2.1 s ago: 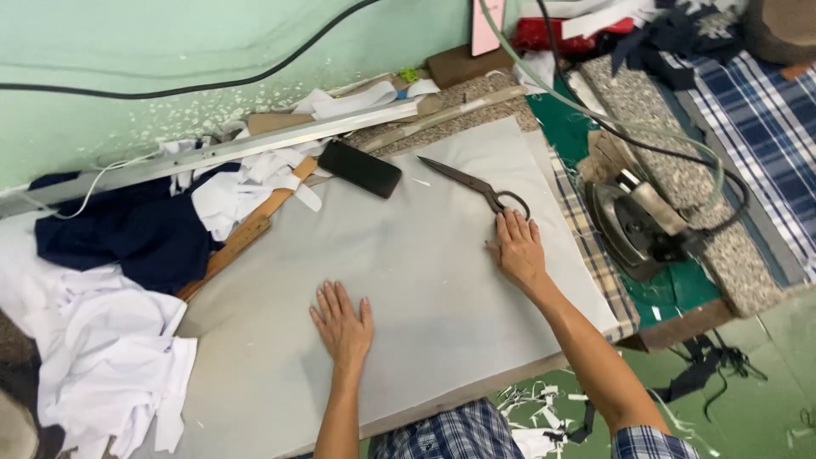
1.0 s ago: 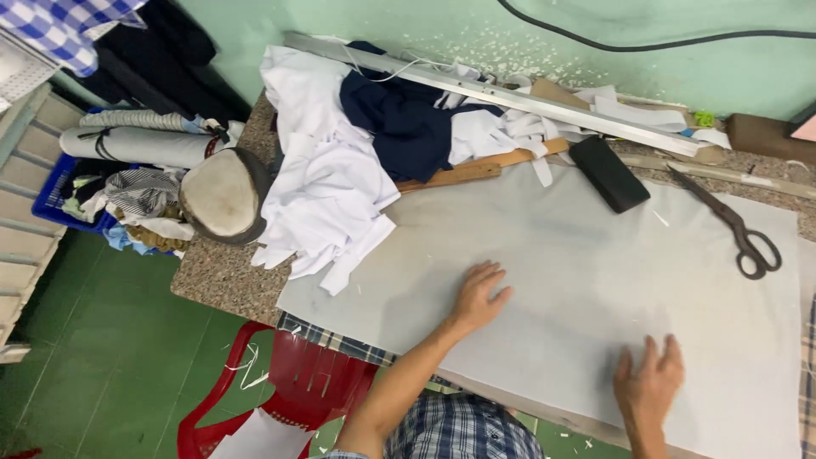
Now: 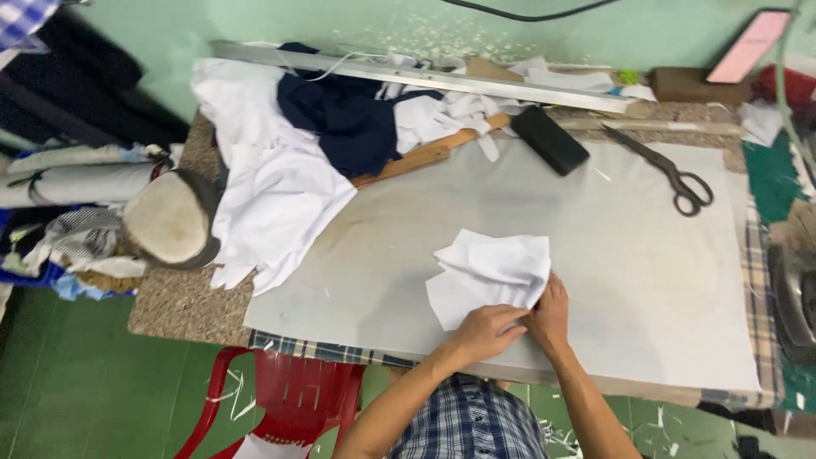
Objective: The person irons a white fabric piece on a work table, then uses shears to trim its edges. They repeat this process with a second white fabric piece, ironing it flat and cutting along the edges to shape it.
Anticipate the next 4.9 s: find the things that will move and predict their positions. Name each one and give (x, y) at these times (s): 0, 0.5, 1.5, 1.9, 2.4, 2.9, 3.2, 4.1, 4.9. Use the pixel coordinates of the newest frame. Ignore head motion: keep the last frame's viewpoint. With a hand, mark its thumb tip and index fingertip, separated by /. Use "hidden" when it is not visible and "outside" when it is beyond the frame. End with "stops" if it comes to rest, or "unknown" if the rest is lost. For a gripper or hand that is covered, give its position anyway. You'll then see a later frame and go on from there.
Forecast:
white fabric piece with peaked edge: (497, 272) (488, 278) (459, 298) (565, 270) (520, 292) (486, 281) (527, 252) (508, 305) (505, 297)
white fabric piece with neckline cutout: (472, 278) (472, 287) (544, 266) (535, 317) (424, 238) (385, 232) stops
left hand: (520, 324)/(523, 310) (451, 299)/(434, 294) (404, 270)/(398, 266) (488, 287)/(475, 248) (355, 225)/(361, 222) (522, 337)/(525, 303) (462, 240)/(468, 235) (405, 275)/(405, 251) (587, 319)/(562, 281)
right hand: (530, 295)/(536, 275) (525, 278)/(538, 266) (507, 306)/(498, 281) (633, 277)/(627, 269) (581, 325)/(578, 306) (549, 336)/(533, 315) (654, 298)/(656, 282) (625, 350)/(619, 331) outside

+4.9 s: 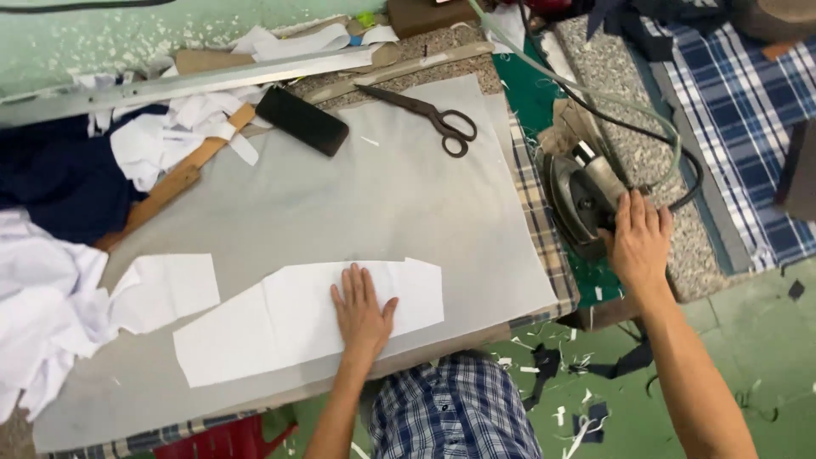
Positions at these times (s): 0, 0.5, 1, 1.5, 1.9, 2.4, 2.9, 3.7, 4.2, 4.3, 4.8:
metal steam iron: (589, 201) (590, 203) (467, 279) (223, 354) (161, 376) (253, 343) (390, 296) (255, 327) (160, 367) (157, 370) (205, 332)
white fabric piece with neckline cutout: (163, 289) (163, 289) (163, 289) (163, 289) (163, 289) (163, 289) (163, 289) (75, 319) (78, 322) (85, 321) (99, 320)
left hand: (396, 298)/(363, 269) (537, 332)/(530, 295) (368, 290)/(340, 266) (121, 392)/(88, 394) (112, 403)/(69, 411) (213, 348)/(176, 331) (249, 329)/(219, 310) (107, 322)/(93, 303) (101, 332)/(89, 313) (109, 331)/(98, 312) (146, 355)/(123, 333)
right hand: (598, 231)/(624, 197) (584, 173)/(591, 176) (460, 275)/(467, 248) (190, 373)/(211, 348) (120, 399)/(141, 375) (210, 348)/(237, 335) (362, 288)/(392, 282) (217, 331)/(241, 303) (110, 367)/(151, 354) (112, 366)/(149, 355) (163, 322)/(196, 317)

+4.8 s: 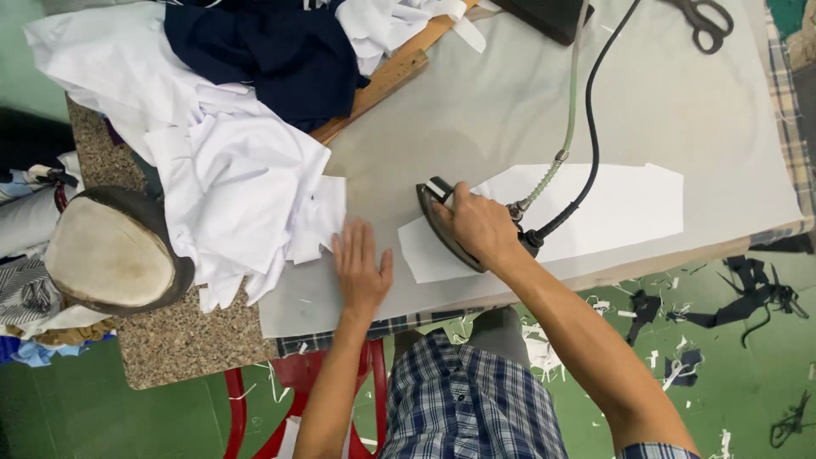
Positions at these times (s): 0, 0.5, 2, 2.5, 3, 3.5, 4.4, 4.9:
metal steam iron: (462, 226) (591, 185) (452, 215) (579, 193) (713, 194) (743, 120) stops
white fabric piece with neckline cutout: (318, 214) (318, 214) (318, 214) (318, 214) (318, 214) (318, 214) (333, 208) (521, 204)
left hand: (391, 248)/(370, 224) (433, 247)/(407, 222) (398, 270)/(380, 247) (422, 254)/(404, 229) (424, 253)/(397, 226) (458, 252)/(419, 237) (359, 216)/(362, 219) (573, 233)/(569, 218)
right hand: (437, 209)/(461, 208) (582, 162)/(602, 167) (424, 209)/(445, 199) (573, 161)/(596, 170) (728, 155)/(748, 170) (768, 83)/(785, 69) (635, 194)/(647, 169) (638, 219)/(642, 202)

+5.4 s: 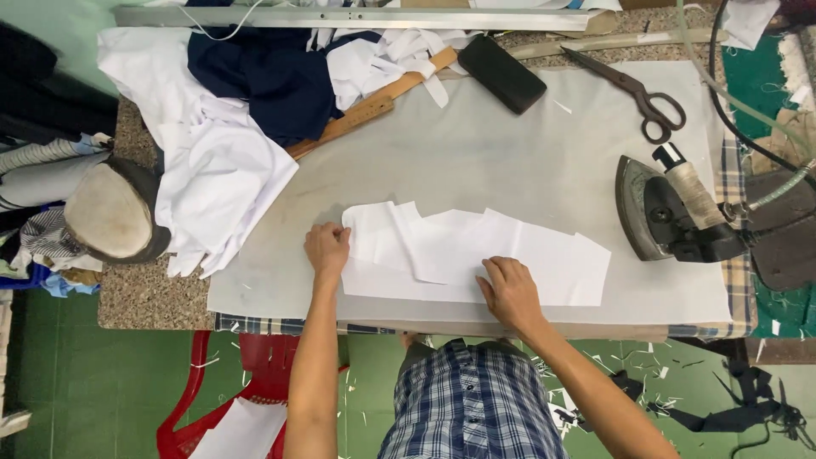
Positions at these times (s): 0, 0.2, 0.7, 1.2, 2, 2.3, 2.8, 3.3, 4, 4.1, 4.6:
metal steam iron: (666, 213) (666, 213) (666, 213) (666, 213) (666, 213) (661, 207) (661, 219) (493, 281) (335, 276) (333, 276) (410, 262)
white fabric piece with neckline cutout: (440, 246) (445, 249) (457, 237) (485, 241) (463, 262) stops
left hand: (346, 229)/(338, 232) (364, 223)/(362, 228) (356, 203)/(355, 211) (343, 238)/(336, 237) (357, 273)/(344, 262) (499, 289)/(487, 278) (531, 293)/(514, 261) (399, 276)/(381, 253) (266, 297)/(237, 288) (267, 297)/(238, 289) (363, 275)/(347, 243)
right hand: (482, 277)/(484, 261) (446, 292)/(464, 251) (555, 259)/(547, 229) (614, 266)/(607, 259) (650, 289)/(642, 274) (669, 242)/(707, 201) (651, 199)/(671, 185) (468, 283)/(482, 259) (288, 278)/(314, 265) (288, 277)/(313, 266) (376, 244)/(402, 246)

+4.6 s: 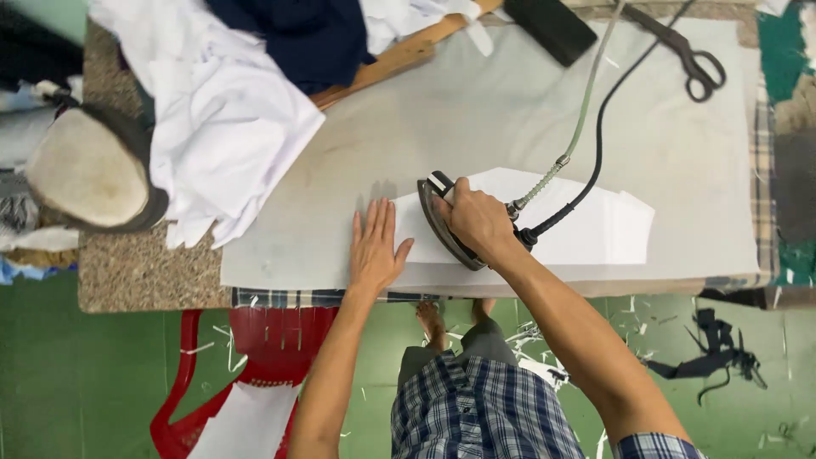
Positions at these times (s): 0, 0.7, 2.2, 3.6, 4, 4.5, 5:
large dark metal shears: (676, 42) (676, 42) (676, 42) (695, 224) (619, 242) (586, 235) (574, 223)
metal steam iron: (459, 223) (601, 220) outside (810, 191) stops
white fabric piece with neckline cutout: (542, 224) (542, 224) (542, 224) (513, 226) (479, 229) (460, 223) (457, 227)
left hand: (411, 237)/(390, 203) (416, 236)/(395, 202) (624, 243)/(621, 232) (619, 230)/(613, 237) (449, 230)/(445, 234) (493, 251)/(465, 233) (457, 239)/(421, 220)
right hand: (436, 202)/(461, 203) (611, 189)/(628, 202) outside (698, 271)/(687, 261) (636, 287)/(621, 278) (612, 272)/(599, 262) (598, 261)/(588, 254)

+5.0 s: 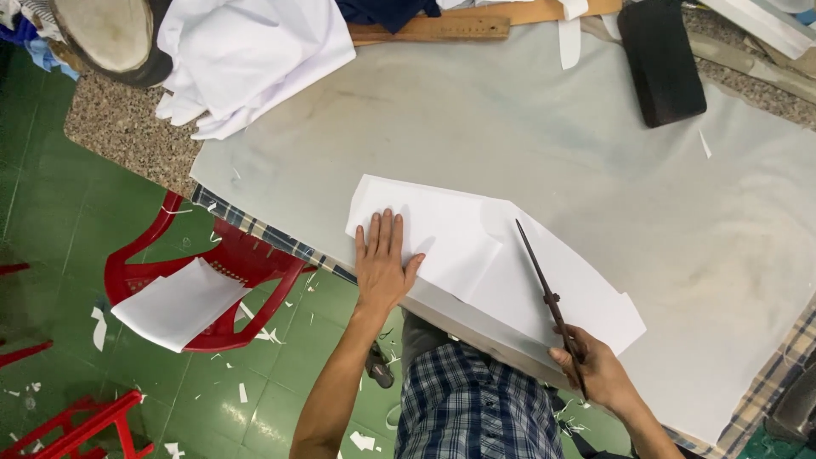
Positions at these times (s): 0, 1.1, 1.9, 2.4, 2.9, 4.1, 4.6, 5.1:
large dark metal shears: (551, 300) (557, 312) (553, 330) (552, 328) (539, 319) (670, 234) (666, 233) (674, 232)
white fabric piece with neckline cutout: (433, 240) (428, 234) (428, 227) (427, 229) (427, 229) (441, 236) (462, 244) (462, 244)
left hand: (423, 254)/(398, 216) (434, 246)/(415, 230) (470, 249)/(449, 235) (489, 265)/(477, 243) (502, 284)/(495, 245) (494, 299)/(478, 254) (369, 213)/(333, 198) (371, 216)/(333, 198)
right hand: (551, 350)/(549, 335) (564, 368)/(559, 351) (563, 387)/(553, 368) (564, 387)/(550, 373) (550, 373)/(534, 367) (647, 281)/(674, 264) (666, 288)/(672, 250) (585, 249)/(590, 230)

